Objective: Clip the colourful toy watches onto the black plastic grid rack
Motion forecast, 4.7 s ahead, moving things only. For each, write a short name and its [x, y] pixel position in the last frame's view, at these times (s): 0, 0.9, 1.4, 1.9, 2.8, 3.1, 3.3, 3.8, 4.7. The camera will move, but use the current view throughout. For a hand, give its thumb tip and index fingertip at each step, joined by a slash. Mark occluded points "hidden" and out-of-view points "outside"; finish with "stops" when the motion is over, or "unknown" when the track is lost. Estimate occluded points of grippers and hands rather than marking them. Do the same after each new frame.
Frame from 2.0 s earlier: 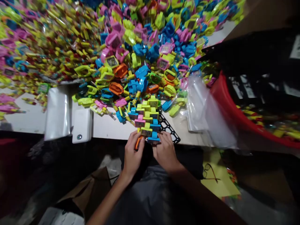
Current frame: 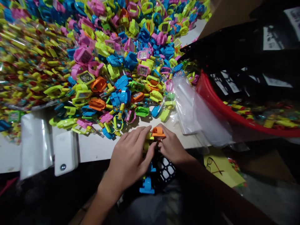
orange toy watch: [158, 133] [136, 120] stops
black grid rack with clipped watches: [151, 162] [142, 147] stops
green toy watch: hidden hidden [161, 121] [152, 126] [139, 132] stops
green toy watch: [142, 112] [142, 112] [142, 112] [142, 112] [142, 112] [142, 112] [143, 112] [164, 122] [154, 124]
left hand: [154, 143]/[153, 128] [134, 129]/[135, 112] [135, 129]/[136, 114] [135, 128]/[135, 114] [126, 130]/[134, 114] [126, 130]/[135, 114] [126, 130]/[135, 114] [137, 127]/[135, 115] [138, 127]/[136, 115]
right hand: [160, 141]/[153, 136] [148, 112]/[147, 105] [162, 125]/[162, 121] unknown

